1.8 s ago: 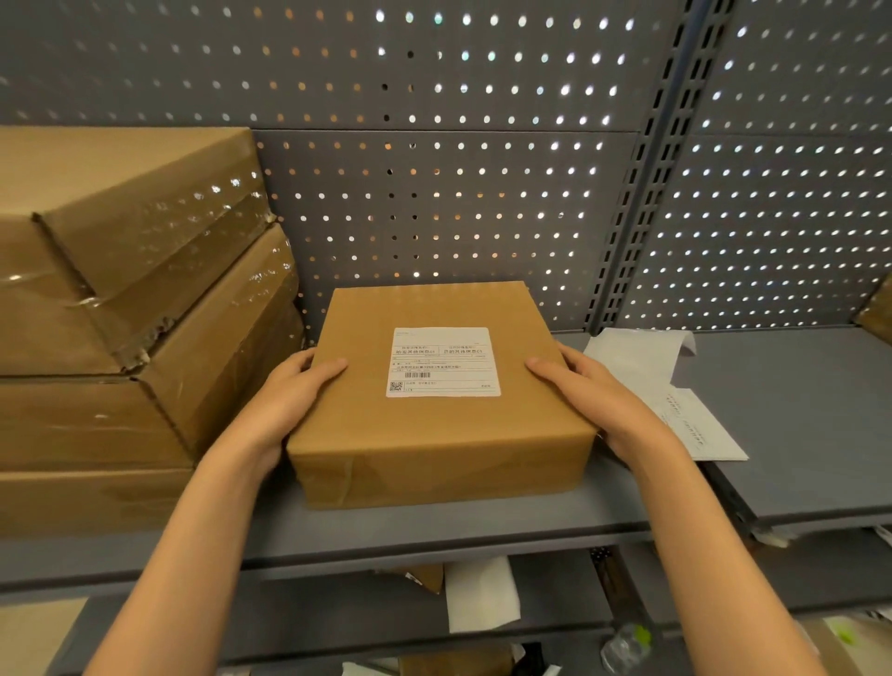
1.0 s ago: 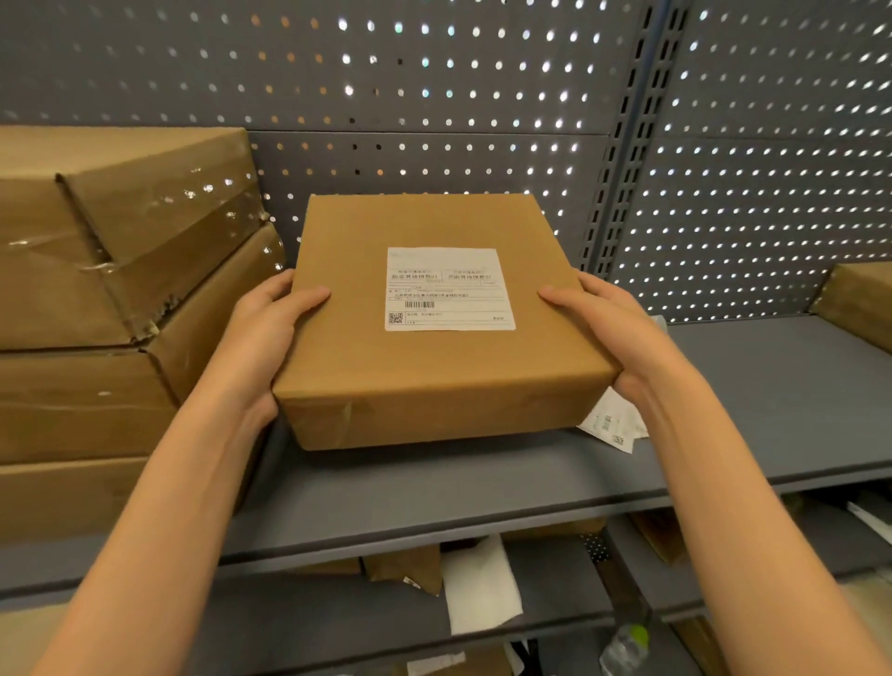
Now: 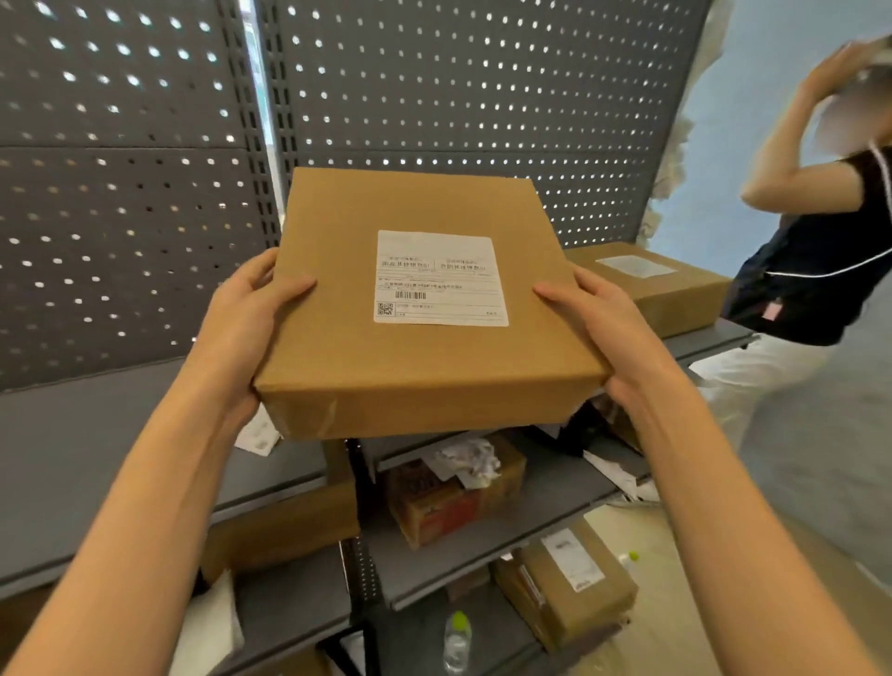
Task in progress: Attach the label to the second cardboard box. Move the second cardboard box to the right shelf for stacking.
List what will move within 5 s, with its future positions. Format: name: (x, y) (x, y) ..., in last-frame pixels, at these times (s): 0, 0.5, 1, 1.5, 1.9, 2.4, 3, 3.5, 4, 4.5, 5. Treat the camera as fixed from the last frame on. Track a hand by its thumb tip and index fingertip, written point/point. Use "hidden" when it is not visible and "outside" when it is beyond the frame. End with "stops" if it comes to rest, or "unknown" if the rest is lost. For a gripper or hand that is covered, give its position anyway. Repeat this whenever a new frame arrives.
cardboard box with shipping label: (425, 304) (600, 263) (647, 225) (679, 209) (684, 224) (671, 242) (669, 243) (660, 246) (660, 246) hidden hidden
left hand: (310, 268)/(321, 242) (511, 234)/(519, 214) (575, 201)/(582, 189) (613, 195)/(612, 180) (625, 207)/(592, 186) (617, 216)/(580, 206) (614, 215)/(583, 207) (608, 207)/(587, 199) (487, 235)/(460, 228) (39, 373)/outside outside
right hand: (535, 277)/(530, 258) (685, 256)/(682, 242) (718, 212)/(711, 206) (718, 195)/(707, 189) (709, 203)/(695, 201) (698, 216)/(684, 222) (693, 213)/(677, 217) (672, 193)/(663, 173) (574, 198)/(559, 182) (307, 266)/(293, 241) outside

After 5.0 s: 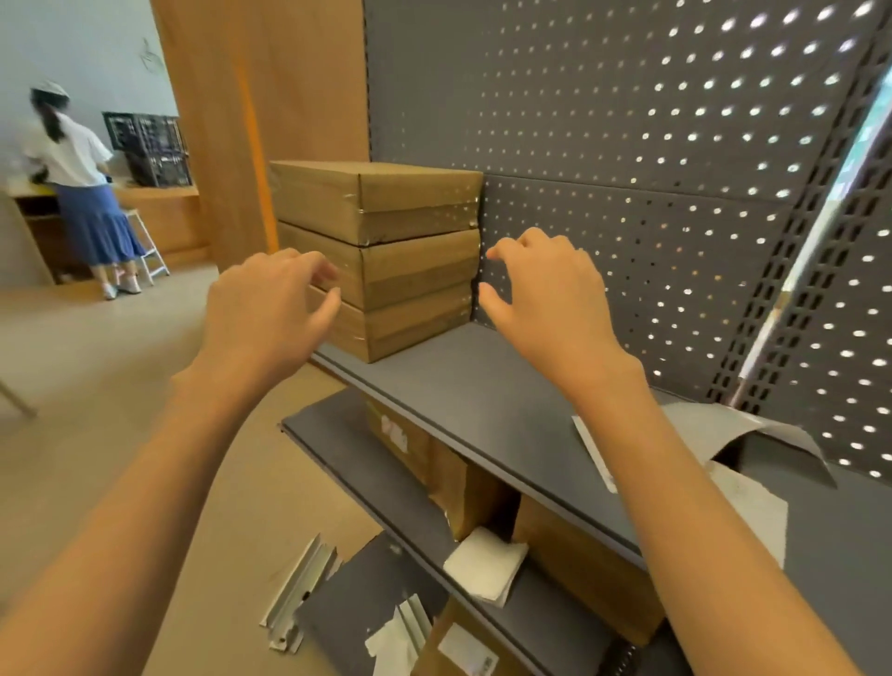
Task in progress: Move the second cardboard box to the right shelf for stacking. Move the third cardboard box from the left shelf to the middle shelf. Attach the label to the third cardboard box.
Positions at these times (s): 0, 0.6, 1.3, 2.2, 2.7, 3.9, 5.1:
taped brown cardboard box: (379, 199) (379, 199) (401, 221) (442, 181) (541, 192) (516, 361) (489, 347)
left hand: (341, 282)/(334, 274) (291, 192)/(285, 180) (285, 147)/(285, 157) (318, 130)/(329, 141) (423, 139)/(423, 141) (450, 320)/(448, 303) (569, 345)/(587, 324)
right hand: (481, 272)/(493, 256) (387, 156)/(405, 150) (364, 144)/(422, 164) (408, 139)/(430, 144) (573, 161)/(576, 163) (544, 364)/(585, 347) (699, 435)/(751, 454)

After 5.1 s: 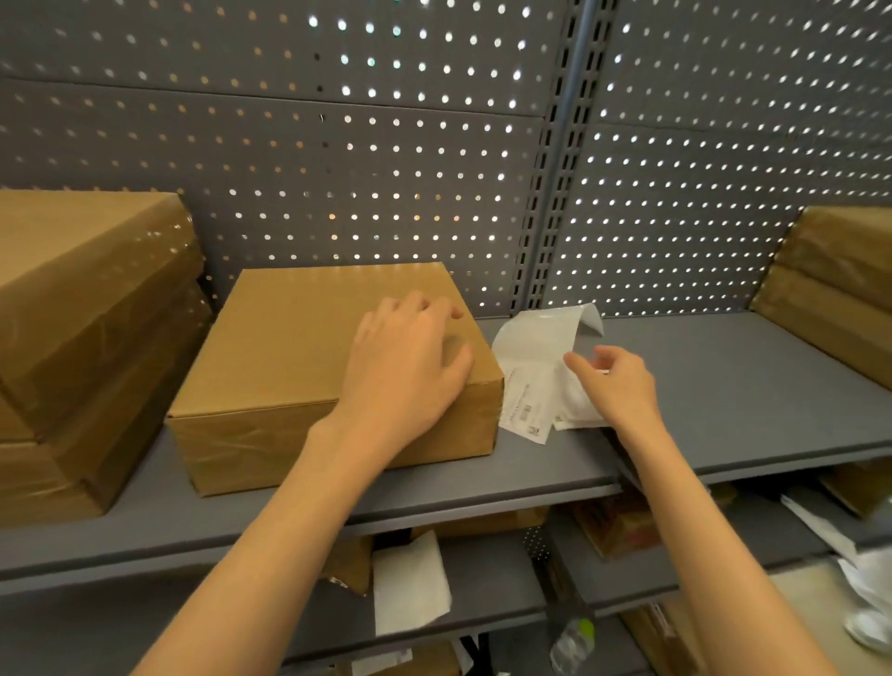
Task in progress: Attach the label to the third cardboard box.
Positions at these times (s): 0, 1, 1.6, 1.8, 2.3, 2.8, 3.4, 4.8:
white printed shipping label: (528, 401) (534, 379) (536, 335) (540, 346) (550, 350) (557, 352) (562, 331) (487, 247)
white label backing paper strip: (546, 339) (567, 306) (586, 274) (597, 287) (615, 297) (625, 298) (623, 301) (600, 356)
left hand: (471, 327)/(465, 291) (543, 303)/(535, 281) (533, 274)/(535, 263) (553, 284)/(553, 276) (566, 281)/(563, 284) (577, 282)/(573, 288) (590, 259)/(589, 264) (492, 172)/(490, 164)
right hand: (569, 351)/(591, 344) (580, 308)/(577, 320) (601, 286)/(602, 288) (608, 283)/(615, 266) (573, 281)/(553, 277) (580, 281)/(563, 278) (603, 276)/(593, 269) (589, 255)/(578, 244)

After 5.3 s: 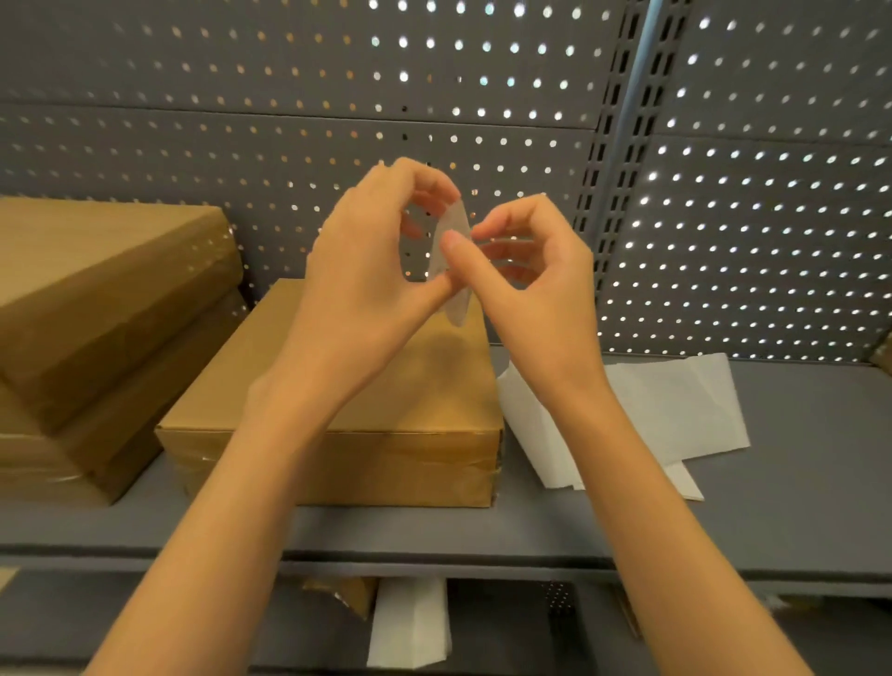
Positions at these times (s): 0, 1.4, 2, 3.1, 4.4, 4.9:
white printed shipping label: (453, 262) (322, 270) (321, 274) (351, 305) (356, 337) (356, 344)
left hand: (476, 256)/(459, 196) (274, 255)/(276, 243) (265, 235)/(248, 216) (295, 250)/(281, 247) (322, 312)/(312, 294) (325, 310)/(296, 307)
right hand: (452, 237)/(474, 237) (354, 277)/(343, 231) (381, 326)/(357, 223) (381, 323)/(392, 271) (383, 333)/(402, 321) (392, 339)/(395, 317)

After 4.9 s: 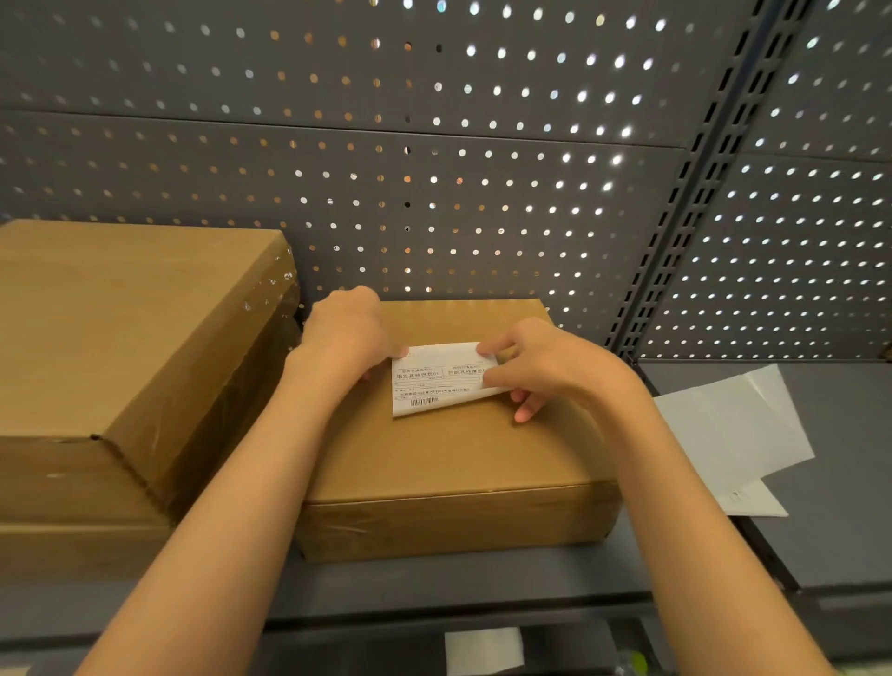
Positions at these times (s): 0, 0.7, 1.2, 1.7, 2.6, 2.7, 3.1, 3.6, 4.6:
white printed shipping label: (443, 378) (434, 379) (438, 375) (437, 376) (448, 382) (448, 382) (450, 387) stops
left hand: (406, 342)/(379, 343) (420, 344)/(447, 328) (386, 345)/(408, 325) (380, 350)/(403, 327) (388, 377)/(408, 361) (388, 377)/(404, 360) (448, 450)/(458, 394) (397, 444)/(407, 412) (403, 413)/(401, 388)
right hand: (485, 374)/(474, 344) (460, 351)/(440, 354) (491, 333)/(489, 367) (489, 348)/(492, 371) (508, 375)/(504, 411) (517, 379)/(517, 407) (462, 421)/(444, 411) (525, 433)/(504, 405) (495, 404)/(487, 370)

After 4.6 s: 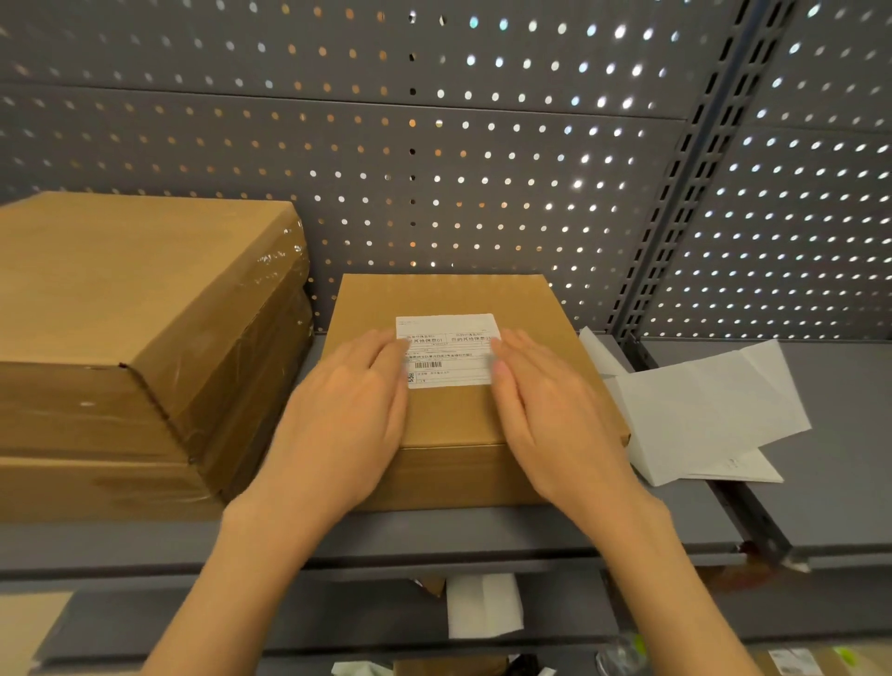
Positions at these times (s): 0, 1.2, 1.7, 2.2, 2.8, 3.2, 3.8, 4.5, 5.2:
taped brown cardboard box: (449, 390) (453, 389) (455, 364) (487, 337) (746, 375) outside outside outside outside
white printed shipping label: (449, 350) (453, 350) (455, 324) (494, 296) (796, 332) outside outside outside outside
left hand: (406, 368)/(405, 349) (353, 342)/(336, 327) (351, 348)/(355, 326) (348, 323)/(360, 276) (602, 335)/(643, 290) outside outside outside outside
right hand: (492, 359)/(487, 333) (560, 350)/(574, 335) (564, 339)/(558, 315) (638, 330)/(628, 293) outside outside outside outside outside

